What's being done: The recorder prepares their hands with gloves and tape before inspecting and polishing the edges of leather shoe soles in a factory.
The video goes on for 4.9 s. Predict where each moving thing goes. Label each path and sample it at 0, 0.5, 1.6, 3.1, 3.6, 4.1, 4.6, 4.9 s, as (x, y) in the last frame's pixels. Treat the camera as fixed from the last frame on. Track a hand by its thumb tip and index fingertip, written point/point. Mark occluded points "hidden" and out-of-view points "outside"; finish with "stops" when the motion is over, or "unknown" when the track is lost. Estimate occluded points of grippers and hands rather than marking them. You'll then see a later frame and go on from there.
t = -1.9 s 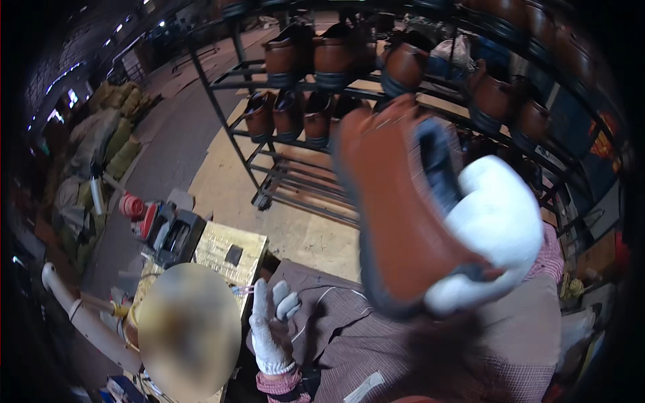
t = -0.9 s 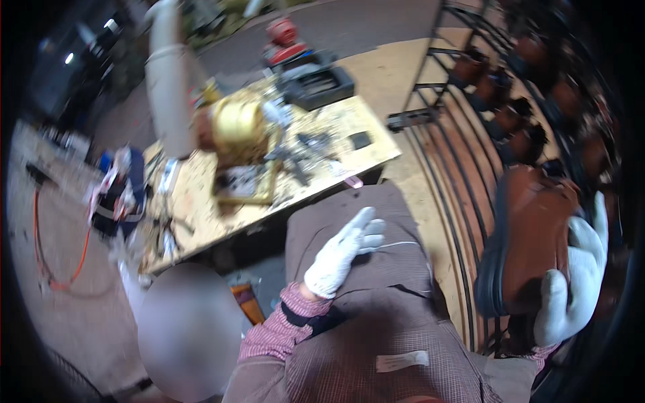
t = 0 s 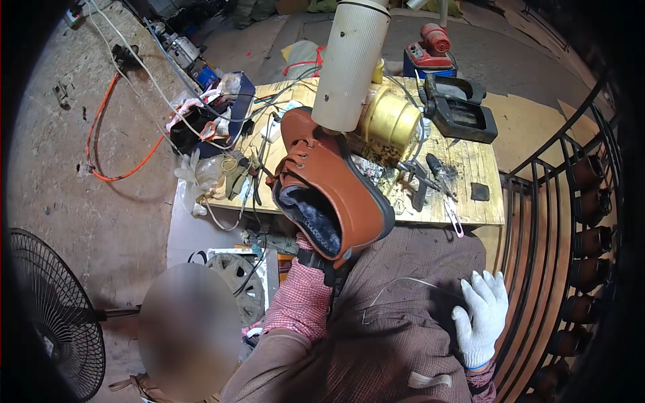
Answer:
brown leather shoe: (328, 186) (342, 207) (310, 169) hidden hidden hidden hidden hidden
brown leather shoe: hidden hidden hidden hidden hidden (504, 334) (344, 217) (327, 184)
left hand: (299, 198)/(324, 184) (288, 198)/(319, 181) (278, 168)/(263, 171) (460, 247)/(472, 246) (452, 246)/(468, 244) (417, 261)/(429, 253) (307, 226)/(335, 218) (299, 196)/(327, 185)
right hand: (454, 308)/(468, 285) (439, 299)/(451, 273) (362, 236)/(340, 214) unknown

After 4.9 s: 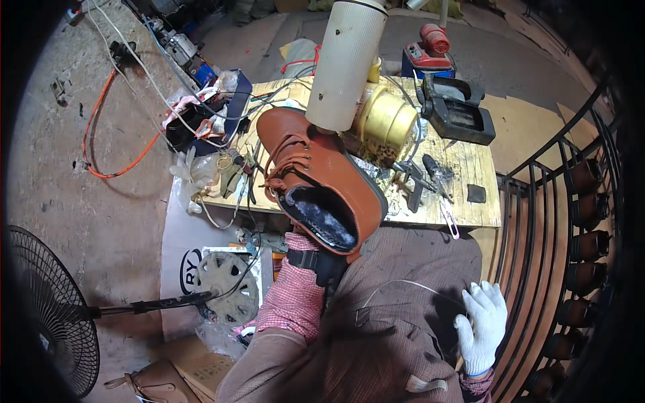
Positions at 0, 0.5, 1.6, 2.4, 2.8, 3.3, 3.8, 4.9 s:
brown leather shoe: (322, 183) (328, 225) (292, 154) (281, 136) (301, 177) (366, 236) hidden hidden
left hand: (294, 195)/(322, 184) (281, 219)/(328, 203) (268, 138)/(248, 156) (250, 129)/(241, 138) (267, 181)/(264, 176) (319, 227)/(355, 208) (511, 293)/(517, 288) (514, 281)/(514, 274)
right hand: (455, 315)/(469, 294) (433, 304)/(441, 279) (415, 264)/(407, 230) (437, 307)/(436, 293) (359, 247)/(336, 224) (442, 333)/(464, 276) unknown

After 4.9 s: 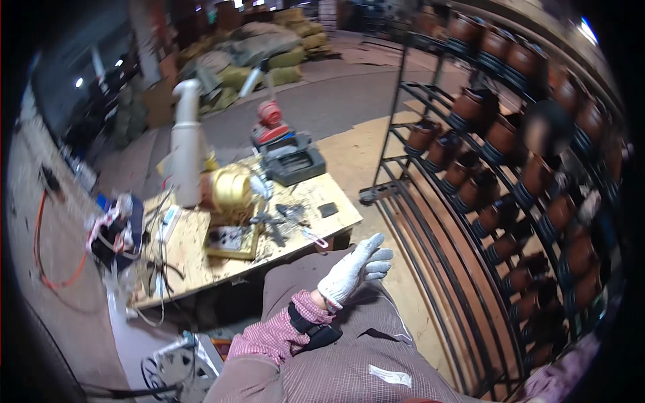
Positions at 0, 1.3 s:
left hand: (370, 237)/(383, 236) (191, 278)/(209, 256)
right hand: (610, 227)/(621, 220) (342, 297)/(336, 276)

